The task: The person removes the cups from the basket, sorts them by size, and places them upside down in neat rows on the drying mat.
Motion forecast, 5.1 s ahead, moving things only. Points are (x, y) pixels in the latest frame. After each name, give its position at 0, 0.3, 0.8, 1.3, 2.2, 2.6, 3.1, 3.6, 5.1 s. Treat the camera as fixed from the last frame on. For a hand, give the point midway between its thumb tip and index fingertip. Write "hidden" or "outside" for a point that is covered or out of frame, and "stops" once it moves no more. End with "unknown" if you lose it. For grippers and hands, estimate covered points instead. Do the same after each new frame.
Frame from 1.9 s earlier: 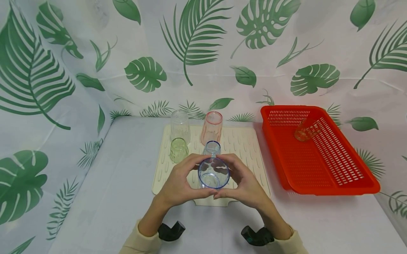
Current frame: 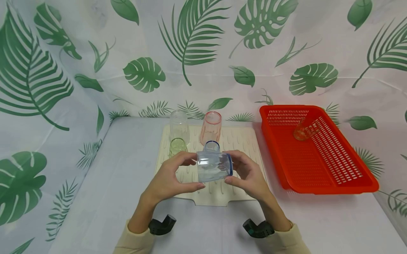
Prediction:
clear blue cup: (214, 167) (215, 168) (216, 171) (219, 172) (206, 166) (193, 165) (182, 169) (177, 171) (177, 170)
left hand: (209, 170) (213, 175) (211, 175) (187, 172) (170, 181) (169, 182) stops
right hand: (229, 165) (230, 164) (231, 164) (230, 164) (212, 159) (198, 161) (187, 164) (182, 167) (183, 165)

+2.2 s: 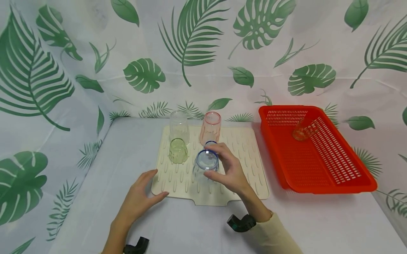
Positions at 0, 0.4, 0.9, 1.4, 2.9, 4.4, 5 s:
clear blue cup: (205, 166) (193, 165) (182, 169) (177, 171) stops
right hand: (211, 159) (198, 160) (186, 164) (181, 167) (182, 165) (192, 158) (203, 150)

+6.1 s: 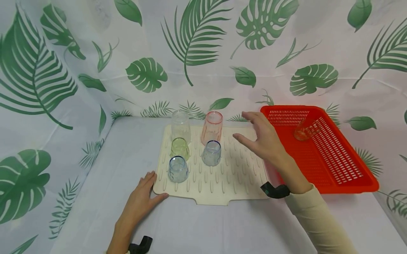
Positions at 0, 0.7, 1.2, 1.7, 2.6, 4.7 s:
right hand: (245, 125) (272, 111) (293, 107) (302, 108) (317, 115) (314, 127)

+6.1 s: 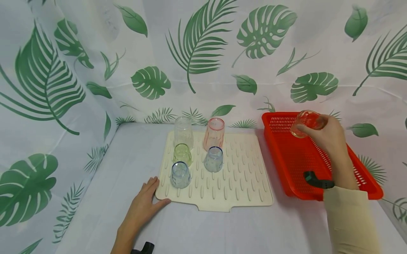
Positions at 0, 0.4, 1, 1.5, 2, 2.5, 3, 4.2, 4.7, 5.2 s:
clear yellow-green cup: (305, 124) (302, 124) (293, 132) (281, 140) (276, 145) (271, 146) (265, 148) (247, 155) (236, 161) (225, 168)
right hand: (316, 120) (312, 119) (300, 128) (289, 137) (283, 142) (277, 144) (272, 145) (253, 154) (242, 160) (231, 167)

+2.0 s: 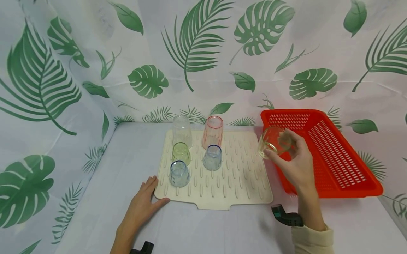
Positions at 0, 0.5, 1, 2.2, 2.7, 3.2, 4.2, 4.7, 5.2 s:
clear yellow-green cup: (274, 143) (270, 144) (263, 146) (245, 154) (234, 160) (223, 167) (212, 176) (209, 178) (206, 177)
right hand: (282, 140) (276, 141) (270, 143) (252, 152) (241, 158) (230, 166) (219, 176) (217, 179) (209, 182)

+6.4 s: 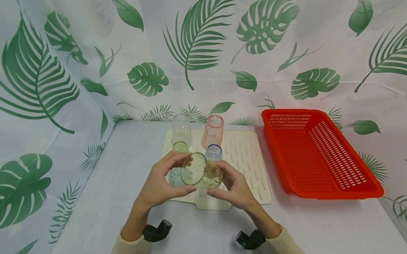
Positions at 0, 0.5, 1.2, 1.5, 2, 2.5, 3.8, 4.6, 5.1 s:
clear yellow-green cup: (202, 171) (210, 171) (221, 166) (224, 164) (228, 163) (227, 166) (214, 177) stops
left hand: (200, 171) (202, 171) (186, 169) (178, 173) (172, 180) (169, 184) (169, 188) stops
right hand: (215, 177) (223, 173) (235, 163) (238, 160) (242, 158) (239, 160) (223, 172) stops

